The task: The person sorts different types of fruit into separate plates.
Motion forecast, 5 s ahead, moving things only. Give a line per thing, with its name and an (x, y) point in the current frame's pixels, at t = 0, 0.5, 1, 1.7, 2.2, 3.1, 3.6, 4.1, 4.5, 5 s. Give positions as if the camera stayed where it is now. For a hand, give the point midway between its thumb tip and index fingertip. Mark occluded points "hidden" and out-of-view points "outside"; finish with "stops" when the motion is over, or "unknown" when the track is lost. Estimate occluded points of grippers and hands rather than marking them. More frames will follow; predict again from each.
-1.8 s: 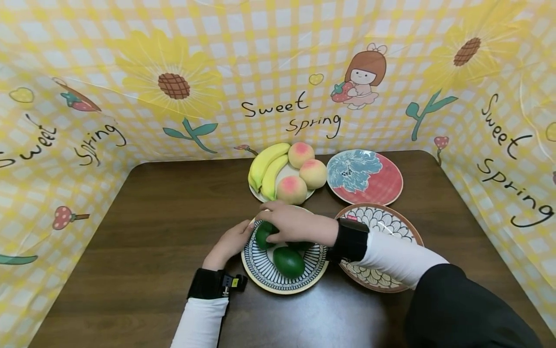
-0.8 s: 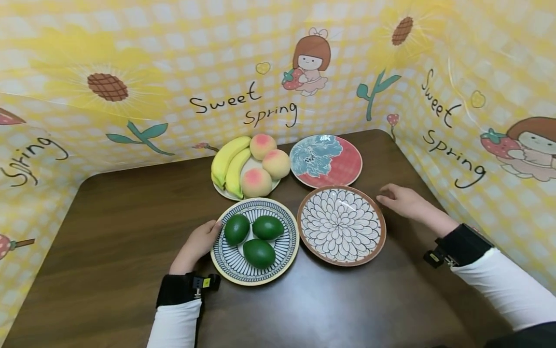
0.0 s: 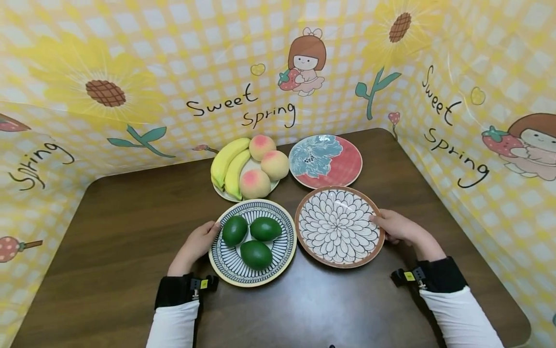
pink and yellow peach: (255, 185) (255, 185) (255, 185) (255, 185) (258, 186) (258, 185) (258, 185) (258, 176) (269, 174) (291, 179)
left hand: (213, 228) (205, 221) (209, 179) (243, 165) (255, 175) (256, 184) (255, 182) (253, 177) (263, 174) (287, 177)

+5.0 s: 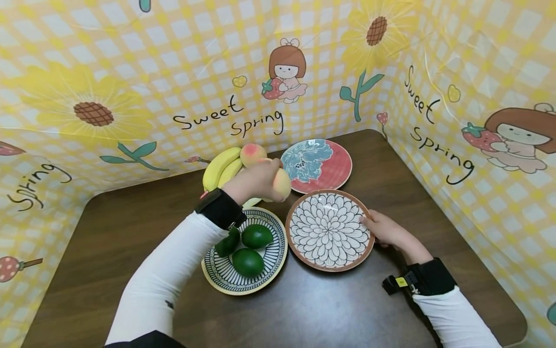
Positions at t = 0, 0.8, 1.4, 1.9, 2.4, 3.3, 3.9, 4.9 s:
pink and yellow peach: (278, 185) (310, 194) (322, 206) (326, 212) (326, 215) (321, 216) stops
left hand: (274, 183) (306, 192) (317, 206) (321, 212) (321, 215) (328, 212) (285, 165) (268, 160)

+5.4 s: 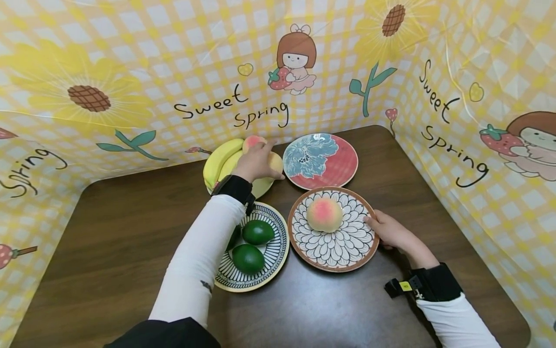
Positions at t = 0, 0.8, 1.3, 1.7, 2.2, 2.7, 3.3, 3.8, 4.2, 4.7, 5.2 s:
pink and yellow peach: (271, 164) (272, 165) (273, 166) (272, 166) (274, 158) (285, 157) (299, 164) (308, 170) (316, 174) (325, 182) (333, 195)
left hand: (271, 158) (272, 164) (271, 165) (270, 165) (271, 155) (283, 156) (297, 164) (307, 169) (312, 175) (322, 183) (331, 198)

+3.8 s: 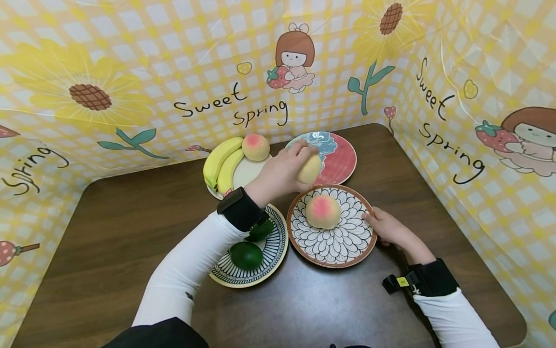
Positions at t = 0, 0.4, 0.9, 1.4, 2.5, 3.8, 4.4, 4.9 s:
pink and yellow peach: (307, 167) (314, 172) (323, 179) (331, 192) (349, 230) (346, 241) stops
left hand: (305, 167) (310, 172) (320, 180) (329, 195) (348, 234) (344, 244) stops

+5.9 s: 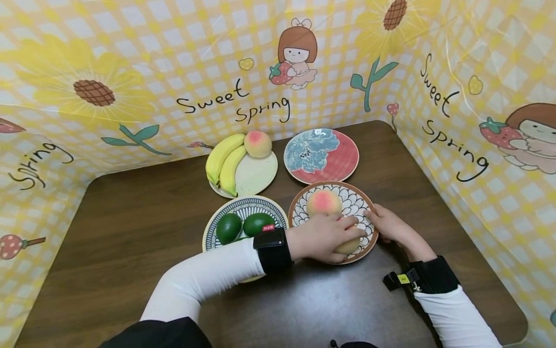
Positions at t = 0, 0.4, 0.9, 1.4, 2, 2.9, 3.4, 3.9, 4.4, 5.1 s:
left hand: (347, 243) (349, 222) (335, 195) (325, 180) (315, 171) (289, 151) (275, 146) (266, 143) (262, 141) (260, 143)

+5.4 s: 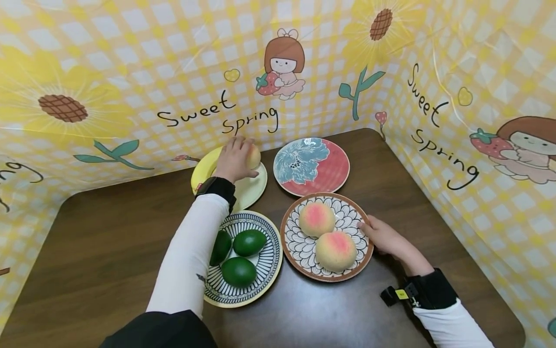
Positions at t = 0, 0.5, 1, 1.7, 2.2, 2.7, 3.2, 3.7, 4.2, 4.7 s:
pink and yellow peach: (249, 157) (250, 157) (250, 157) (249, 157) (248, 155) (250, 147) (263, 147) (277, 156) (304, 166) (325, 176)
left hand: (247, 157) (247, 154) (246, 155) (246, 156) (245, 154) (247, 147) (260, 148) (275, 156) (300, 166) (322, 177)

